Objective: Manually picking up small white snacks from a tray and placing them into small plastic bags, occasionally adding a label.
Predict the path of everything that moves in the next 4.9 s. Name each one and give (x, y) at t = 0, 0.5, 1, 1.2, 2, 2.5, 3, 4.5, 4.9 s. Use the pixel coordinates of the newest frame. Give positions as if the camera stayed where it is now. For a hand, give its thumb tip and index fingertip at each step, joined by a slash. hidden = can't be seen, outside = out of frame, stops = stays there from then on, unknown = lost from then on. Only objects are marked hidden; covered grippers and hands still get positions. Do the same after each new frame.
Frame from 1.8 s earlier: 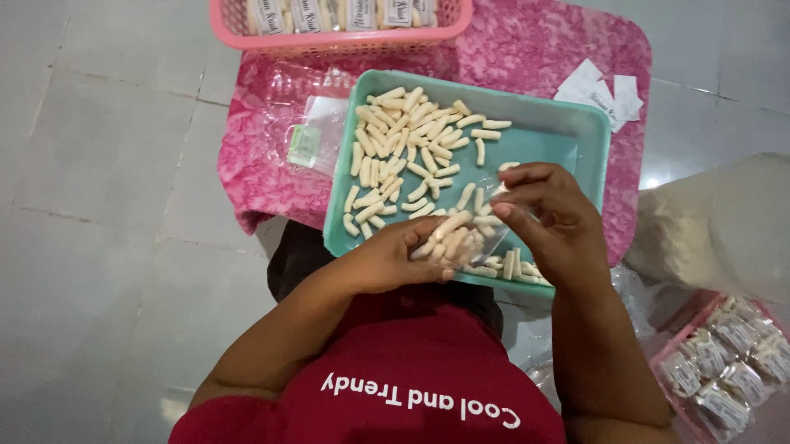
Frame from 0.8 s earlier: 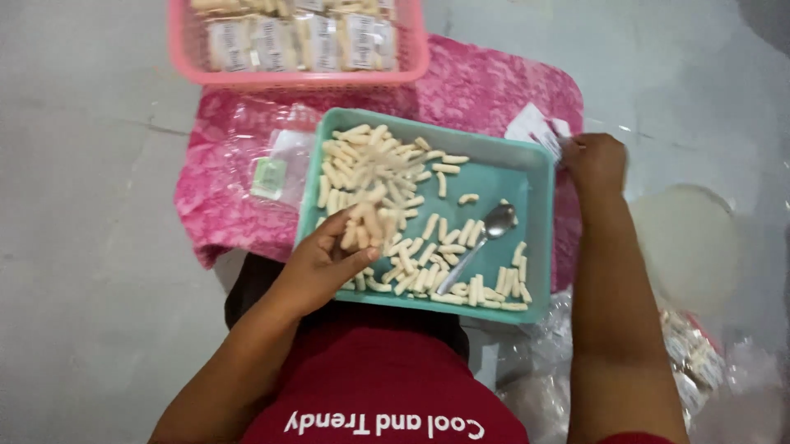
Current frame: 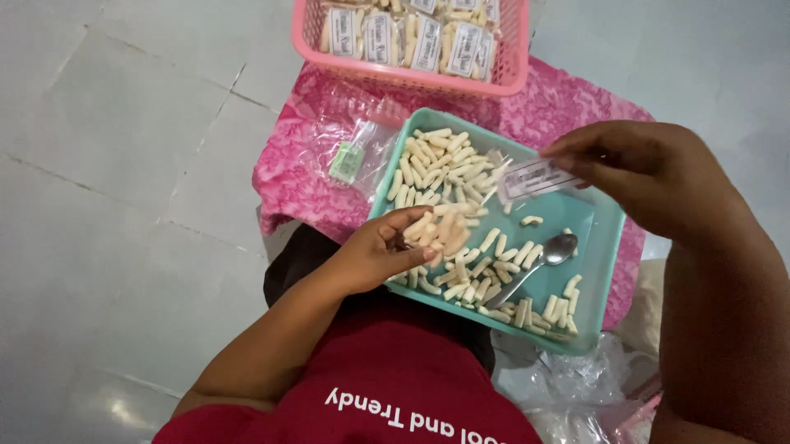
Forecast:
clear snack bag with label: (444, 224) (435, 234) (452, 235) (455, 235) (453, 237) (518, 197) (496, 205) (482, 246) (476, 253)
white printed paper label: (538, 179) (485, 215) (474, 235) (474, 235) (459, 243) (480, 226) (504, 207) (480, 254) (477, 260)
left hand: (431, 254)/(432, 210) (429, 257)/(437, 218) (435, 264)/(446, 220) (440, 266)/(449, 222) (445, 263)/(452, 226) (514, 215)/(518, 182) (495, 235)/(491, 186) (483, 253)/(478, 228) (478, 250)/(477, 207)
right hand: (563, 165)/(548, 155) (502, 191)/(477, 199) (493, 228)/(476, 227) (492, 227)/(471, 215) (498, 241)/(512, 199) (232, 432)/(215, 379) (430, 353)/(422, 316) (480, 255)/(490, 230) (473, 259)/(481, 241)

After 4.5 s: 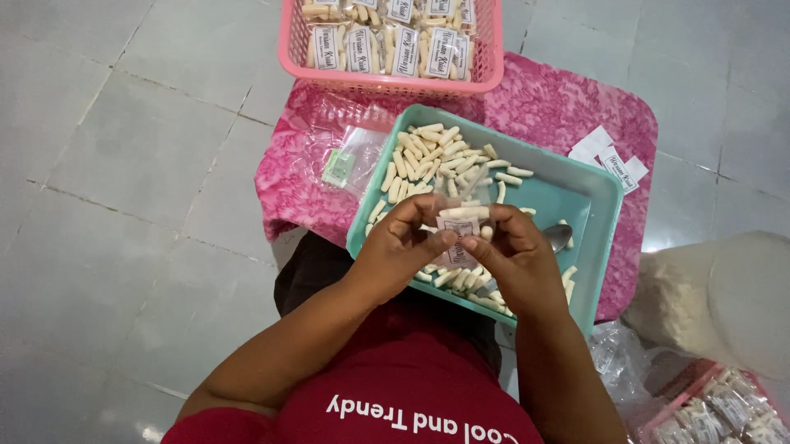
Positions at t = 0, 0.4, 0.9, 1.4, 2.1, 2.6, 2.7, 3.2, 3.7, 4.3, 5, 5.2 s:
clear snack bag with label: (462, 232) (457, 239) (445, 247) (435, 255) (445, 264) (442, 256) (438, 255) (443, 233) (412, 234) (417, 39) (399, 1) (402, 4)
white printed paper label: (460, 241) (459, 247) (446, 251) (441, 258) (450, 268) (445, 261) (441, 260) (443, 240) (412, 233) (424, 33) (399, 3) (402, 3)
left hand: (459, 237)/(454, 214) (455, 235)/(453, 195) (435, 203)/(453, 203) (445, 213)/(437, 167) (447, 233)/(448, 220) (434, 224)/(428, 189) (433, 224)/(422, 180) (430, 233)/(432, 207) (400, 222)/(393, 184) (310, 206)/(298, 167) (262, 198)/(254, 171) (265, 193)/(255, 165)
right hand: (464, 243)/(472, 218) (457, 247)/(464, 229) (443, 251)/(447, 227) (454, 247)/(450, 235) (468, 237)/(476, 217) (466, 242)/(467, 228) (462, 241)/(467, 226) (460, 229)/(460, 216) (426, 201)/(428, 180) (425, 34)/(441, 18) outside outside

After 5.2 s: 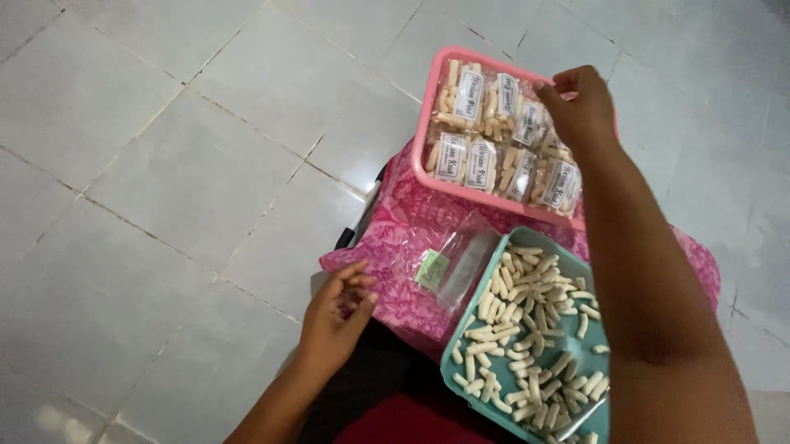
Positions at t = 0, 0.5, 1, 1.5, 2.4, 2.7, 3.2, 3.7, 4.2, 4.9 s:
clear plastic snack bag: hidden hidden (455, 280) outside (544, 437) (530, 412) (540, 422) (542, 431) (530, 438) (527, 401)
left hand: (376, 297)/(367, 262) (447, 289)/(434, 258) (449, 280)/(443, 283) outside outside/(529, 442) (517, 414)/(504, 415) (510, 404)/(498, 411) (522, 413)/(520, 383) (515, 405)/(495, 417) (527, 396)/(514, 396)
right hand: (539, 84)/(557, 84) (674, 376)/(666, 354) outside outside/(567, 433) outside outside/(568, 441) outside outside outside outside/(570, 428)

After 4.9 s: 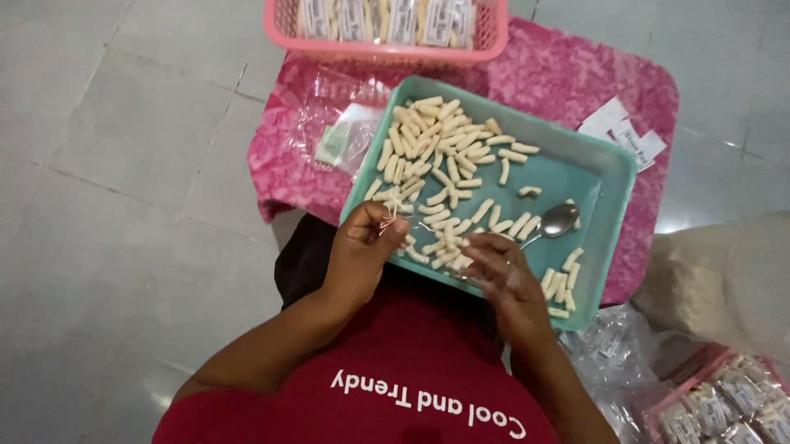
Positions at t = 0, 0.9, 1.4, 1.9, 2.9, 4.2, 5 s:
clear plastic snack bag: (413, 231) (411, 235) (368, 228) (348, 226) (294, 216) (321, 201) (394, 179)
metal spoon: (541, 233) (541, 233) (526, 243) (551, 252) (458, 145) (474, 206) (592, 163)
left hand: (405, 221)/(397, 226) (407, 282)/(400, 181) (329, 197)/(345, 186) (321, 190)/(324, 171) (260, 183)/(266, 163) (299, 178)/(303, 161) (352, 140)/(361, 139)
right hand: (482, 281)/(468, 251) (456, 286)/(458, 239) (527, 258)/(514, 253) (554, 250)/(549, 246) (465, 166)/(446, 163) (481, 193)/(475, 184) (630, 141)/(642, 128)

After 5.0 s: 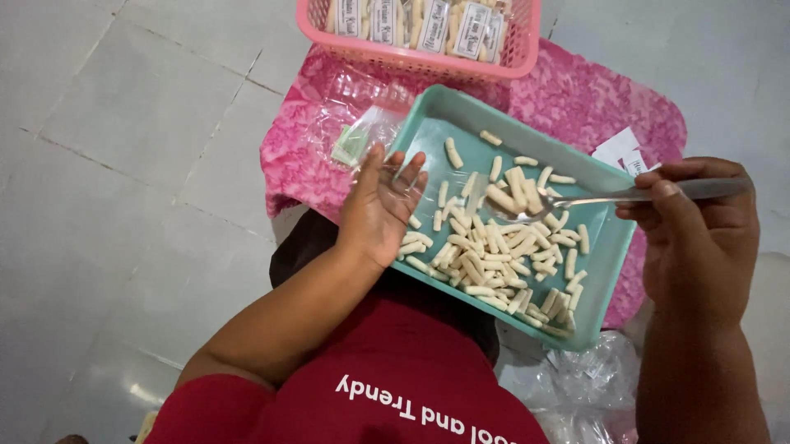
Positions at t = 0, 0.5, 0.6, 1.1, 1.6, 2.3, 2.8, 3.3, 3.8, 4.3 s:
clear plastic snack bag: (413, 194) (450, 200) (445, 203) (425, 206) (408, 201) (429, 209) (452, 206) (462, 197) (441, 186) (439, 187)
metal spoon: (611, 199) (528, 230) (556, 241) (567, 258) (576, 271) (542, 237) (650, 214) (523, 212) (567, 206) (525, 241)
left hand: (377, 150)/(384, 149) (417, 167)/(423, 174) (413, 168)/(419, 180) (389, 167)/(400, 177) (370, 162)/(383, 171) (389, 167)/(399, 170) (419, 165)/(420, 174) (428, 173)/(436, 189) (408, 167)/(420, 179) (403, 169)/(415, 183)
right hand: (657, 185)/(670, 174) (566, 276)/(570, 266) (593, 304)/(606, 298) (610, 408)/(639, 419) (643, 292)/(646, 297) (571, 221)/(570, 213) (698, 197)/(719, 185) (558, 257)/(552, 254) (590, 209)/(602, 207) (549, 226)/(547, 221)

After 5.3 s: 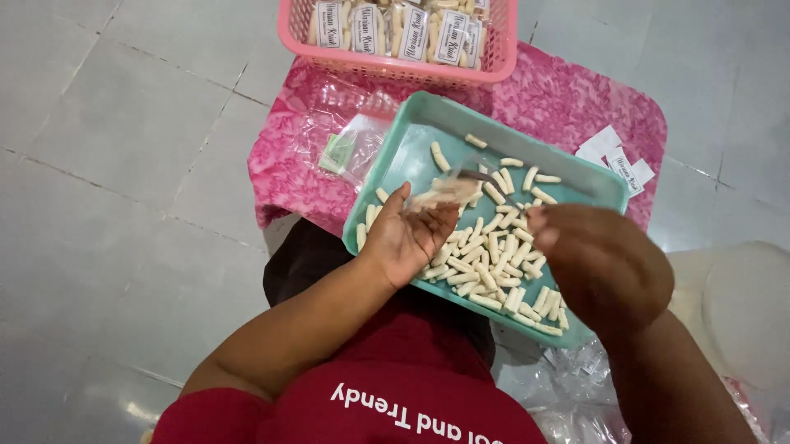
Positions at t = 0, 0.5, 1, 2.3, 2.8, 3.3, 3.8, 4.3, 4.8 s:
clear plastic snack bag: (444, 192) (485, 218) (499, 235) (451, 219) (440, 208) (448, 207) (456, 214) (454, 208) (450, 207)
metal spoon: (512, 203) (603, 212) (586, 232) (682, 236) (551, 261) (564, 255) (656, 171) (667, 202) (534, 238)
left hand: (409, 182)/(442, 201) (434, 198)/(451, 196) (458, 221)/(478, 209) (424, 207)/(454, 198) (430, 214)/(438, 185) (434, 214)/(437, 188) (441, 219)/(448, 197) (431, 219)/(445, 196) (430, 216)/(440, 188)
right hand: (552, 241)/(552, 236) (643, 201)/(664, 195) (620, 225)/(634, 212) (776, 281)/(746, 277) (575, 253)/(575, 246) (597, 243)/(600, 233) (713, 154)/(736, 144) outside/(748, 232) (563, 229)/(560, 223)

